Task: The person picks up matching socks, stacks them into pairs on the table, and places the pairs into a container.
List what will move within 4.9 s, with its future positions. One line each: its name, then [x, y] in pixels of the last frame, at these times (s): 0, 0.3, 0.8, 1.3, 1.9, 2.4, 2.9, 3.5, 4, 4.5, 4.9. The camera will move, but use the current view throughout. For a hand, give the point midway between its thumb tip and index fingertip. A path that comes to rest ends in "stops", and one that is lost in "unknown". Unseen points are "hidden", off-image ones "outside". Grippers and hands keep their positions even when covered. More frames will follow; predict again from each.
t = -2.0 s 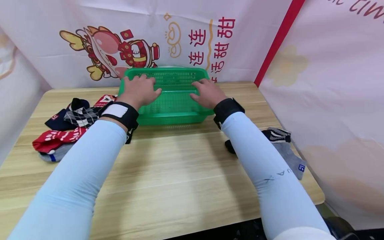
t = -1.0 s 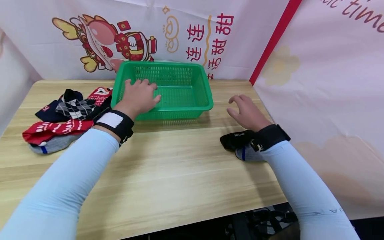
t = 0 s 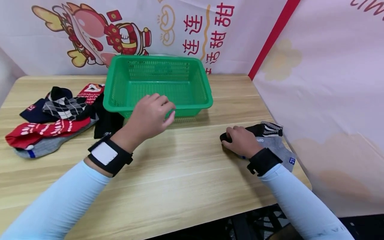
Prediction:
black ankle sock: [251, 131] [245, 130] [218, 127] [212, 124] [171, 125] [169, 132] [157, 138] [153, 137] [152, 138] [153, 138] [155, 137]
left hand: [171, 110] [170, 116] [169, 130] [175, 134] [184, 125] [175, 143] [157, 144] [152, 142] [149, 138] [143, 137] [139, 135]
right hand: [224, 141] [224, 142] [221, 130] [219, 118] [195, 116] [190, 114] [190, 119] [175, 125] [176, 134] [179, 133] [181, 132]

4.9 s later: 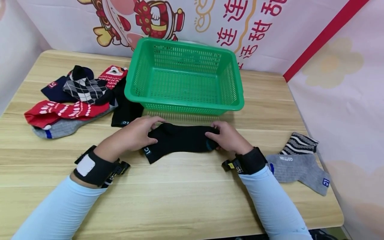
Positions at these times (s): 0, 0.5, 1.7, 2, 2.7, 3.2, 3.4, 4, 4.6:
left hand: [159, 131] [156, 131] [171, 145] [169, 144] [163, 140] [158, 136] [146, 129] [135, 123] [127, 120]
right hand: [204, 133] [206, 132] [191, 146] [192, 147] unknown

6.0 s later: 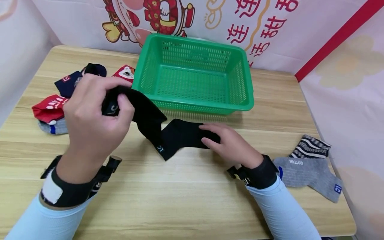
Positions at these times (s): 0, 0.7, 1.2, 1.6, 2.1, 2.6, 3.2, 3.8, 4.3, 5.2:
black ankle sock: [143, 112] [185, 149] [181, 154] [178, 137] [185, 131] [189, 134] [188, 134] [188, 135] [188, 136] [191, 136]
left hand: [122, 87] [182, 145] [173, 136] [150, 105] [155, 110] [160, 128] [160, 133] [159, 136] [158, 137] [182, 153]
right hand: [198, 134] [188, 145] [182, 162] [192, 150] [206, 134] [213, 125] [215, 122] [213, 126] [213, 127] [198, 148]

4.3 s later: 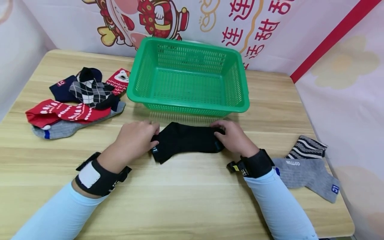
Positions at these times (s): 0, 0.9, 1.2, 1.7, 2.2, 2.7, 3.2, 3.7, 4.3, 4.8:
left hand: [154, 139] [178, 156] [176, 156] [174, 153] [173, 153] [165, 153] [167, 153] [167, 153] [164, 143] [165, 140]
right hand: [209, 129] [194, 150] [197, 150] [199, 148] [194, 151] [198, 150] [199, 149] [205, 146] stops

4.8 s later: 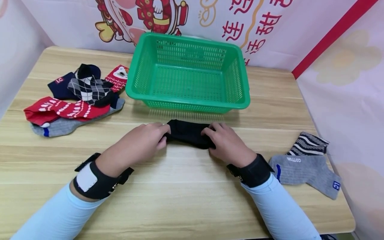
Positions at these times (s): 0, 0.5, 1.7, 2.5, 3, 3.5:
black ankle sock: [187, 136] [188, 135] [184, 134] [192, 142] [193, 108] [194, 70]
black ankle sock: [187, 133] [188, 132] [184, 132] [192, 139] [193, 106] [194, 67]
left hand: [164, 137] [164, 137] [163, 139] [160, 145] [155, 110] [164, 68]
right hand: [203, 142] [206, 138] [199, 136] [219, 148] [223, 118] [217, 73]

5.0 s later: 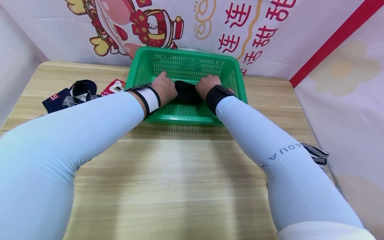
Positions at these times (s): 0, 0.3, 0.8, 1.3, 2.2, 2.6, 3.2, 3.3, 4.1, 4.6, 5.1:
gray sock with blue marks: hidden hidden hidden [314, 197] [314, 197] [314, 197] [314, 197] [314, 197] [314, 197] [320, 191] [318, 188]
left hand: [163, 97] [158, 104] [157, 103] [172, 85] [171, 138] [167, 138] [173, 144] [172, 146] [174, 160] stops
right hand: [201, 93] [205, 103] [209, 101] [186, 78] [173, 138] [169, 137] [175, 141] [177, 143] [240, 163] [268, 174] [270, 174]

